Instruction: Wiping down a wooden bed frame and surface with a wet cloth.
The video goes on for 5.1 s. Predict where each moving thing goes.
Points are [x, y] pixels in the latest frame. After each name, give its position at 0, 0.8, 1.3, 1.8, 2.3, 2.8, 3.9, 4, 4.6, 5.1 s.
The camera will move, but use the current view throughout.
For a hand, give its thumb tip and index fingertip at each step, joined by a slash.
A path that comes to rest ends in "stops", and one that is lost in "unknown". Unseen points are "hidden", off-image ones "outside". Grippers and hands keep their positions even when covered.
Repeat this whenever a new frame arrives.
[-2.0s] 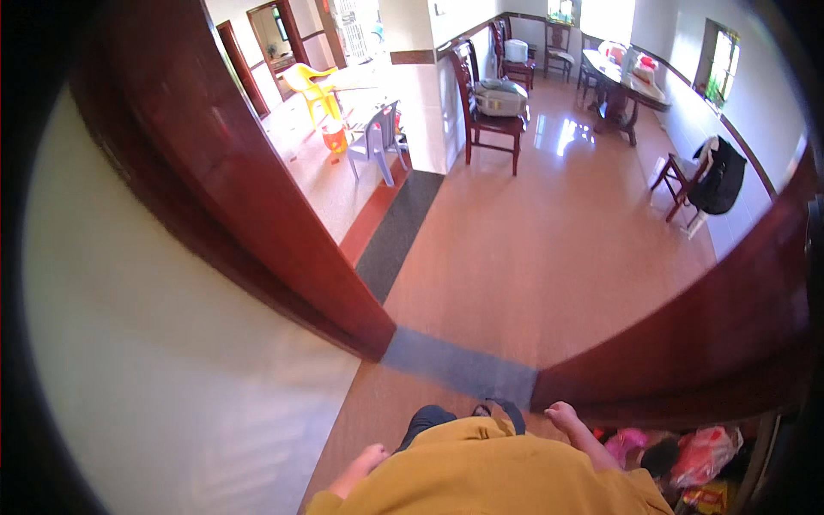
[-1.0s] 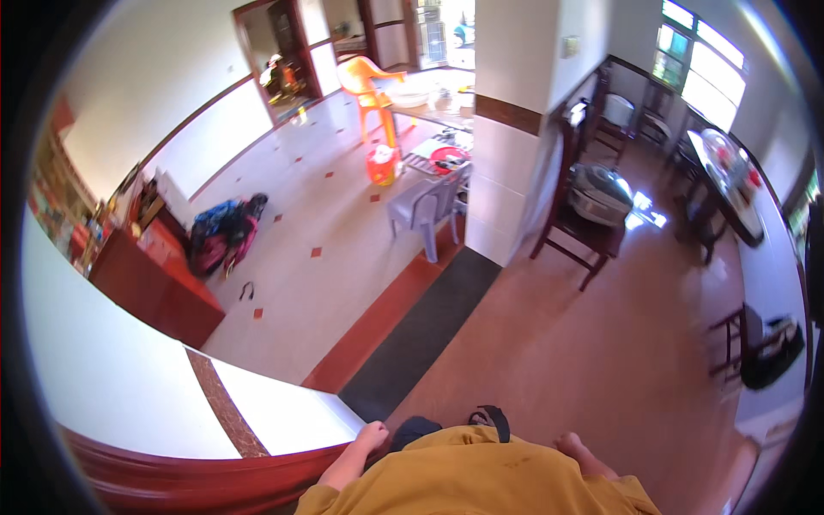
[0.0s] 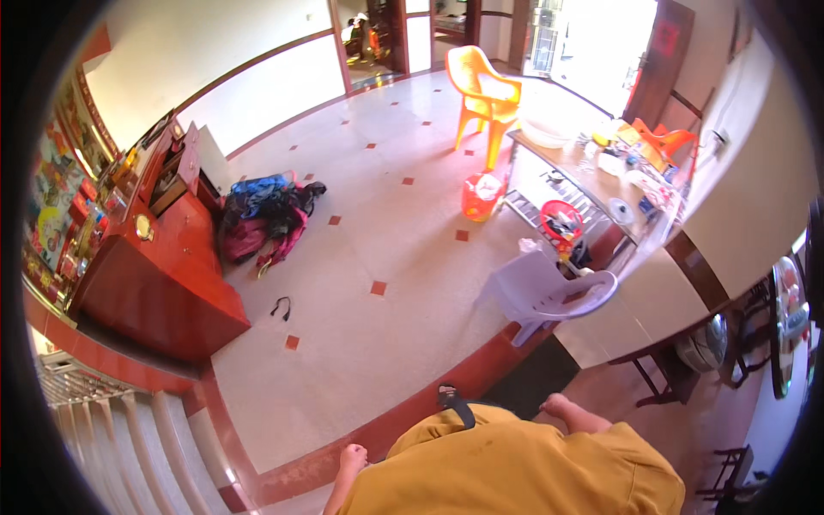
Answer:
off-white cleaning cloth: hidden hidden hidden hidden hidden hidden hidden hidden [94, 385] [112, 351]
left hand: [363, 448]/[364, 449] [291, 438]/[294, 440] [275, 436]/[281, 438] [231, 465]/[237, 469] [197, 454]/[201, 456] [122, 439]/[125, 441] unknown
right hand: [535, 408]/[541, 407] [344, 326]/[350, 326] [296, 303]/[300, 299] [173, 343]/[176, 341] [89, 322]/[89, 322] [73, 345]/[70, 345] [79, 341]/[77, 340] [79, 341]/[77, 340] [92, 364]/[90, 361] [130, 354]/[138, 352]

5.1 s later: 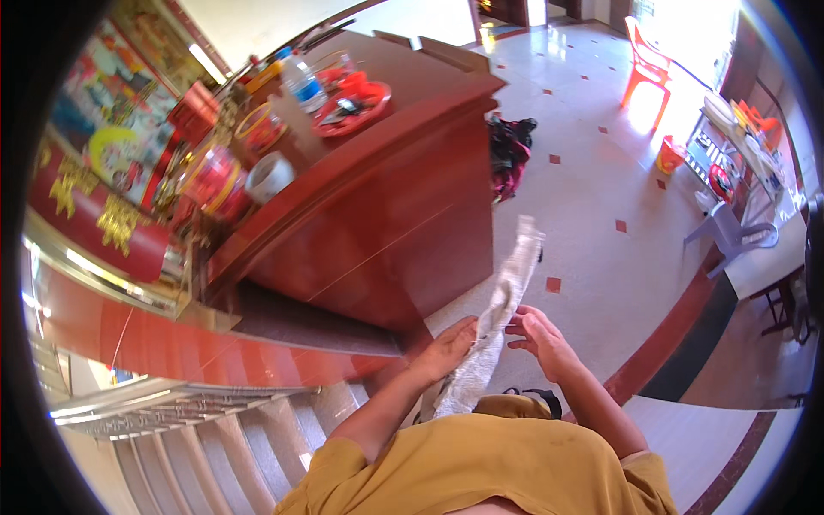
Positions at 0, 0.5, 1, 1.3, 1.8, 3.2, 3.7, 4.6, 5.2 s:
off-white cleaning cloth: [492, 328] [632, 194] [724, 186] [714, 143] [692, 99] [720, 102] [714, 114] [722, 106] [717, 106]
left hand: [474, 329]/[486, 324] [612, 200]/[617, 210] [692, 183]/[693, 184] [680, 136]/[680, 143] [652, 76]/[651, 78] [713, 98]/[709, 93] [709, 123]/[707, 118] [721, 111]/[722, 110] [708, 114]/[706, 112]
right hand: [519, 320]/[511, 313] [641, 211]/[637, 217] [700, 191]/[696, 189] [708, 159]/[704, 159] [718, 134]/[713, 132] [729, 118]/[734, 123] [711, 126]/[716, 123] [718, 117]/[715, 114] [720, 105]/[715, 115]

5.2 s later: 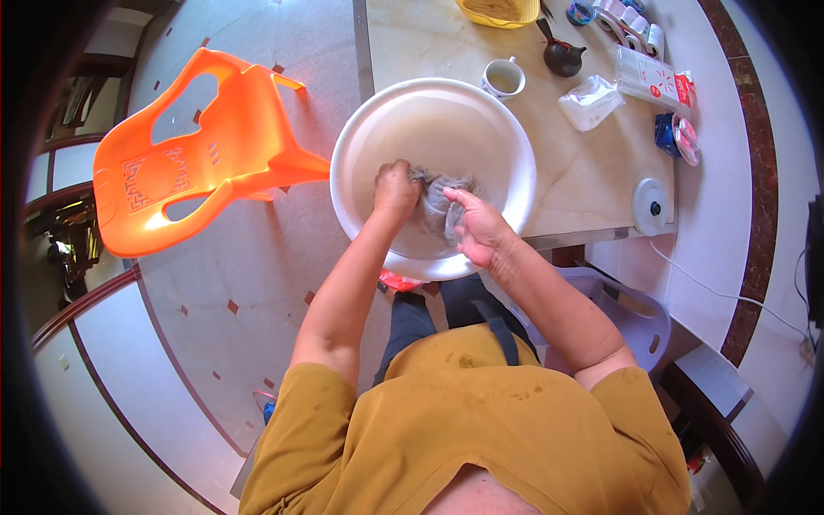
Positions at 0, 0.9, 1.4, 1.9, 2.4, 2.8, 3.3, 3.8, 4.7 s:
off-white cleaning cloth: [442, 206] [436, 201] [430, 207] [417, 191] [440, 215] [436, 209] [400, 221] [410, 218] [413, 200]
left hand: [417, 180]/[407, 165] [408, 155]/[430, 164] [398, 159]/[411, 165] [433, 180]/[421, 176] [429, 230]/[436, 226] [437, 215]/[427, 221] [405, 176]/[416, 192] [450, 201]/[426, 214] [425, 168]/[427, 182]
right hand: [447, 183]/[443, 189] [458, 160]/[415, 182] [447, 178]/[392, 205] [411, 221]/[418, 221] [439, 195]/[418, 209] [430, 193]/[419, 194] [393, 220]/[394, 218] [387, 271]/[387, 262] [436, 252]/[411, 248]

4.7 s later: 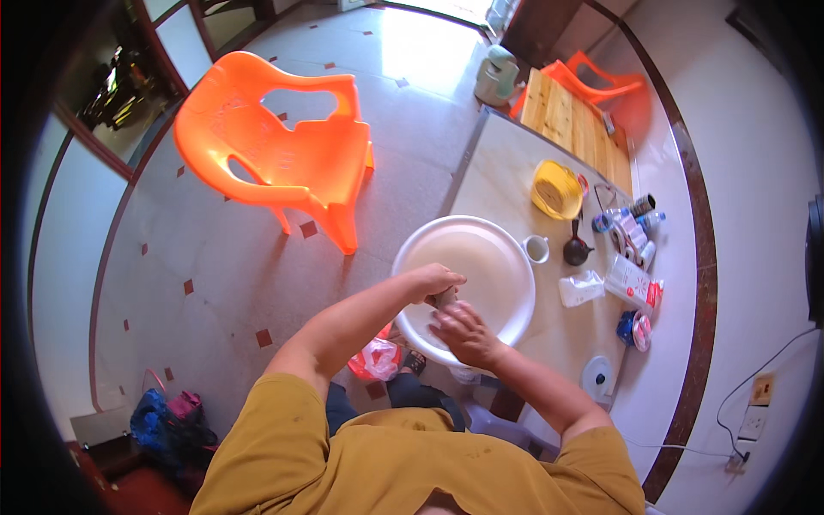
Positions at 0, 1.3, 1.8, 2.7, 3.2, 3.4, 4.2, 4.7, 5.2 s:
off-white cleaning cloth: [443, 297] [146, 228] [137, 165] [187, 55] [222, 18] outside outside outside outside
left hand: [465, 279]/[458, 291] [149, 244]/[157, 240] [132, 170]/[138, 167] [181, 54]/[182, 56] [222, 7]/[224, 9] outside outside outside outside
right hand: [446, 339]/[433, 326] [150, 224]/[152, 223] [140, 146]/[143, 147] [190, 51]/[200, 51] [232, 18]/[234, 21] [245, 8]/[248, 9] outside outside outside

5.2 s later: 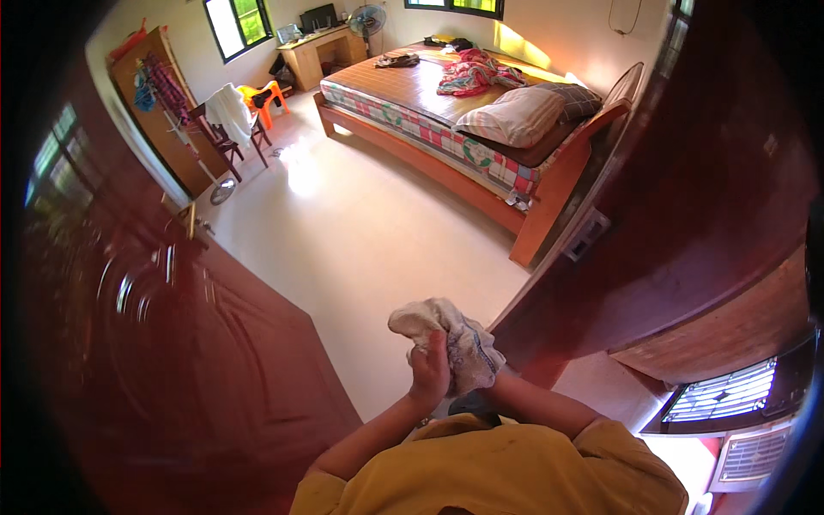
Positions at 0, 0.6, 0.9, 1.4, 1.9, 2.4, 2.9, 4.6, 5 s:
off-white cleaning cloth: [451, 341] [371, 193] [347, 154] [379, 121] [407, 108] [412, 84] [388, 109] [455, 101] [438, 124]
pink striped pillow: [512, 116] [512, 116] [512, 116] [512, 116] [512, 104] [535, 80] [529, 51] hidden hidden
left hand: [430, 329]/[445, 334] [387, 187]/[398, 186] [346, 144]/[364, 146] [378, 114]/[391, 119] [411, 104]/[418, 109] [424, 88]/[420, 88] [389, 105]/[395, 112] [462, 105]/[466, 101] [441, 130]/[450, 130]
right hand: [439, 333]/[423, 323] [366, 202]/[359, 183] [436, 151]/[437, 155] [496, 153]/[493, 159] [499, 158]/[498, 159] [564, 54]/[563, 58] [512, 51]/[516, 51] [537, 154]/[547, 160] [531, 149]/[542, 155]

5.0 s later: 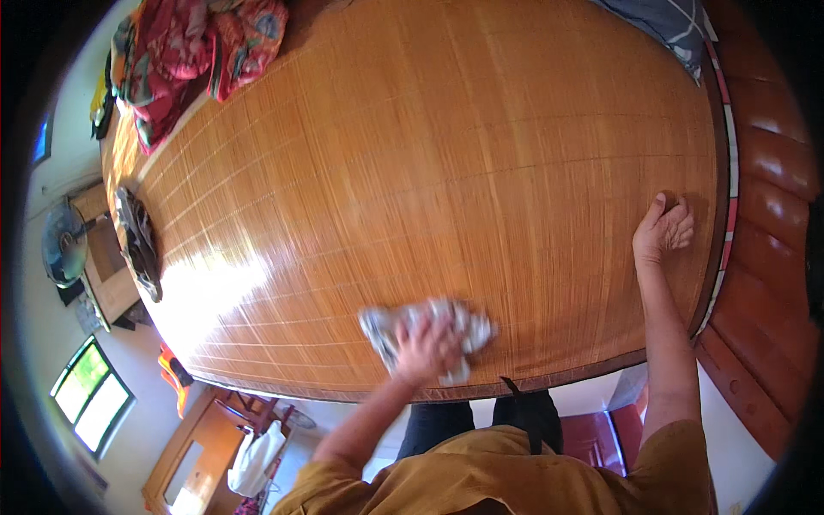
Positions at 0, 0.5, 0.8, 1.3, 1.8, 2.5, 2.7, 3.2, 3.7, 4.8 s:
off-white cleaning cloth: [425, 337] [360, 56] [473, 328] [468, 45] [522, 324] [586, 351] [591, 315] [273, 291] [242, 170] [364, 325]
left hand: [454, 350]/[461, 326] [398, 17]/outside [493, 349]/[507, 320] [525, 13]/outside [532, 340]/[558, 316] [589, 376]/[616, 362] [603, 331]/[626, 315] [270, 274]/[250, 270] [241, 160]/[227, 148] [366, 327]/[346, 313]
right hand: [657, 198]/[682, 201] [651, 204]/[676, 204] [649, 199]/[675, 199] [643, 198]/[673, 198] [703, 267]/[710, 263] [704, 274]/[710, 272] [702, 273]/[710, 271] [696, 254]/[707, 245] [593, 149]/[617, 143] [601, 130]/[628, 121]

